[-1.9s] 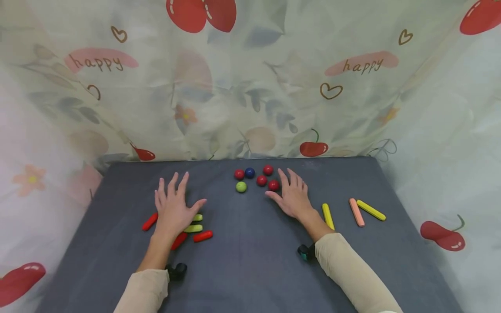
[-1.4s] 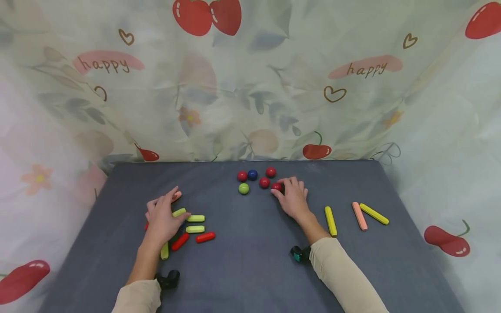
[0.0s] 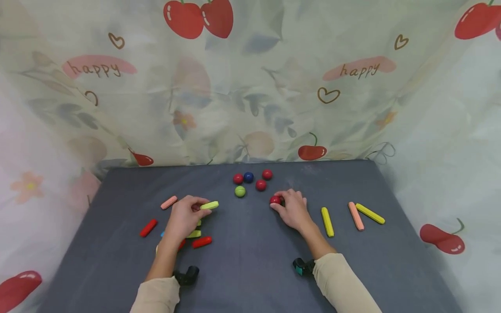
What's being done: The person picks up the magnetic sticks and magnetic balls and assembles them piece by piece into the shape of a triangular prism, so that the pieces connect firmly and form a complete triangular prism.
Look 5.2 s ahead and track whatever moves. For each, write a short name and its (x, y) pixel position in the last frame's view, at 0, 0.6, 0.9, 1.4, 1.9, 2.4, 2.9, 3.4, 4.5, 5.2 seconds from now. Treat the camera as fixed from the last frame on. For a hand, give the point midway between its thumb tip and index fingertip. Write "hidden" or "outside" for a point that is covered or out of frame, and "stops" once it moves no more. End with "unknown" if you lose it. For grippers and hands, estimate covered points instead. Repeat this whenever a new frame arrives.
red magnetic ball: (276, 201) (273, 210) (268, 213) stops
short lime-green magnetic stick: (209, 205) (243, 210) (251, 213) stops
lime-green magnetic ball: (240, 191) (240, 191) (240, 191) (240, 191) (240, 191) (237, 192) (233, 207) (239, 215) stops
short lime-green magnetic stick: (197, 223) (197, 223) (197, 223) (197, 223) (197, 223) (197, 223) (197, 223) (197, 223) (193, 223) (211, 200)
left hand: (211, 206) (244, 210) (252, 212) (250, 209) (241, 188) (240, 188) (237, 205) (242, 213) (192, 210) (215, 197)
right hand: (272, 199) (270, 210) (265, 212) stops

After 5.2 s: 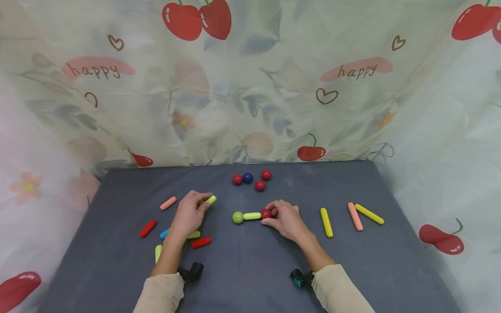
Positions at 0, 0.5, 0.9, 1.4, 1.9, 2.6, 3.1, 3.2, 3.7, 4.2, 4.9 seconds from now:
red magnetic ball: (266, 214) (266, 214) (266, 214) (266, 214) (265, 216) (266, 215) (267, 219) (265, 223) (252, 228) (241, 218) (241, 218)
short lime-green magnetic stick: (252, 216) (252, 216) (252, 216) (252, 216) (252, 216) (252, 216) (252, 217) (251, 218) (250, 214) (246, 205) (246, 205)
lime-green magnetic ball: (238, 217) (238, 217) (238, 217) (238, 215) (237, 215) (238, 215) (238, 215) (238, 213) (247, 201) (251, 194) (251, 194)
short lime-green magnetic stick: (210, 201) (234, 192) (242, 200) (243, 204) (243, 204) (243, 204) (246, 204) (248, 204) (260, 205) stops
red magnetic ball: (260, 185) (260, 185) (260, 185) (260, 185) (260, 185) (260, 188) (255, 193) (257, 194) (274, 208) (271, 210) (271, 211)
left hand: (214, 197) (237, 190) (246, 196) (245, 204) (242, 210) (242, 211) (243, 211) (243, 208) (253, 225) (220, 210) (171, 202)
right hand: (264, 214) (264, 213) (264, 214) (264, 214) (263, 205) (256, 187) (253, 191) (255, 193) (269, 206) stops

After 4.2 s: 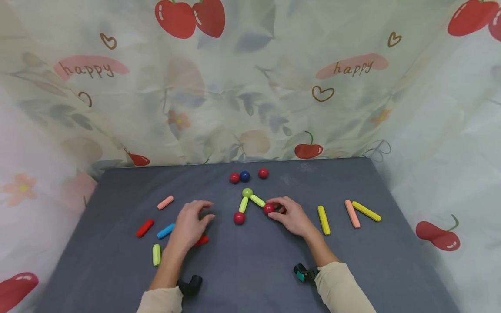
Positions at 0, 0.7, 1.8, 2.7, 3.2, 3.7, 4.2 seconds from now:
short pink magnetic stick: (165, 203) (167, 203) (250, 213) stops
short lime-green magnetic stick: (187, 234) (187, 234) (187, 234) (187, 234) (188, 233) (198, 213) (233, 206)
left hand: (217, 209) (168, 202) (250, 212) (247, 211) (193, 224) (204, 208) (236, 200)

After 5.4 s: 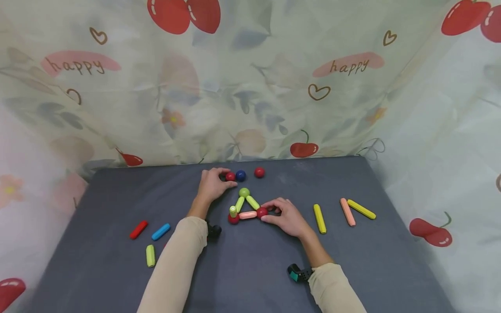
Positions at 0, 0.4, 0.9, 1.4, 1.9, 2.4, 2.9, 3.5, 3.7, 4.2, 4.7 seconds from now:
red magnetic ball: (233, 218) (233, 218) (233, 218) (235, 219) (235, 215) (237, 210) (247, 197) stops
short lime-green magnetic stick: (240, 204) (240, 204) (240, 204) (240, 204) (245, 203) (250, 210) (259, 204) stops
lime-green magnetic ball: (244, 193) (244, 193) (244, 193) (244, 193) (255, 194) (265, 209) (271, 211) stops
short lime-green magnetic stick: (253, 203) (253, 203) (253, 203) (253, 203) (258, 206) (258, 222) (258, 217) stops
red magnetic ball: (261, 212) (262, 213) (262, 213) (262, 213) (262, 220) (250, 234) (245, 223) stops
short lime-green magnetic stick: (233, 211) (233, 211) (233, 211) (233, 211) (234, 208) (236, 204) (248, 191) stops
red magnetic ball: (229, 177) (222, 170) (231, 201) (231, 205) (232, 199) (235, 195) (248, 181) stops
short red magnetic stick: (192, 244) (192, 244) (192, 244) (192, 244) (192, 244) (192, 244) (192, 244) (192, 244) (193, 244) (205, 225) (239, 215)
left hand: (234, 176) (227, 170) (235, 199) (232, 208) (236, 211) (242, 217) (234, 210) (194, 233) (197, 240) (212, 223) (244, 216)

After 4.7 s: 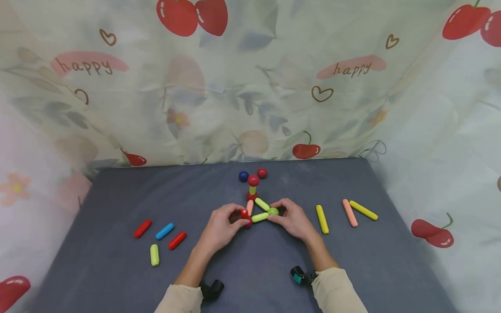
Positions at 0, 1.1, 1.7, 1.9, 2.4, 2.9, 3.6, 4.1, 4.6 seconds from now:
red magnetic ball: (251, 197) (251, 197) (251, 197) (251, 197) (251, 197) (251, 197) (251, 197) (253, 197) (238, 198)
short lime-green magnetic stick: (262, 204) (262, 204) (262, 204) (262, 204) (262, 204) (262, 204) (262, 204) (262, 204) (251, 195)
lime-green magnetic ball: (273, 212) (274, 213) (273, 213) (273, 213) (274, 214) (274, 213) (275, 209) (275, 210) (264, 193)
short lime-green magnetic stick: (260, 217) (260, 217) (260, 217) (260, 217) (260, 217) (260, 217) (260, 217) (260, 217) (263, 200)
red magnetic ball: (247, 223) (247, 223) (247, 223) (247, 223) (247, 223) (247, 223) (247, 223) (249, 221) (256, 216)
short lime-green magnetic stick: (252, 190) (252, 190) (252, 190) (252, 190) (252, 190) (252, 190) (252, 190) (252, 190) (237, 192)
red magnetic ball: (254, 181) (254, 181) (254, 181) (254, 181) (254, 181) (254, 181) (254, 181) (254, 181) (237, 182)
short red magnetic stick: (244, 215) (248, 216) (248, 216) (248, 216) (248, 216) (248, 216) (248, 216) (248, 216) (257, 211)
blue magnetic ball: (243, 177) (243, 177) (243, 176) (240, 175) (229, 176) (246, 202) (251, 207) (251, 207) (257, 202)
left hand: (248, 216) (238, 175) (245, 173) (242, 172) (232, 174) (248, 199) (240, 190) (252, 190) (239, 194)
right hand: (269, 210) (269, 211) (269, 211) (269, 211) (269, 211) (269, 211) (271, 207) (251, 218) (257, 213)

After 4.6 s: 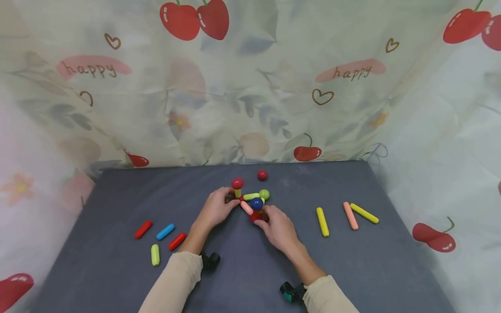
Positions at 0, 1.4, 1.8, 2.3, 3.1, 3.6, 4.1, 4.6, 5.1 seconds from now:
red magnetic ball: (239, 199) (239, 208) stops
lime-green magnetic ball: (264, 195) (250, 186) stops
red magnetic ball: (256, 217) (266, 207) (266, 207) (266, 207) (266, 207) hidden hidden hidden (267, 204)
short lime-green magnetic stick: (238, 193) (239, 203) stops
short red magnetic stick: (257, 212) (267, 200) stops
blue magnetic ball: (257, 203) (267, 192) (267, 192) (267, 192) hidden hidden hidden (269, 191) (269, 191)
long yellow magnetic stick: (323, 222) (323, 222) (312, 206) (300, 189) (254, 186) (255, 195) (253, 196) stops
right hand: (257, 214) (308, 208) (308, 211) (296, 187) (253, 183) (253, 194) (250, 197) (257, 191) (260, 204)

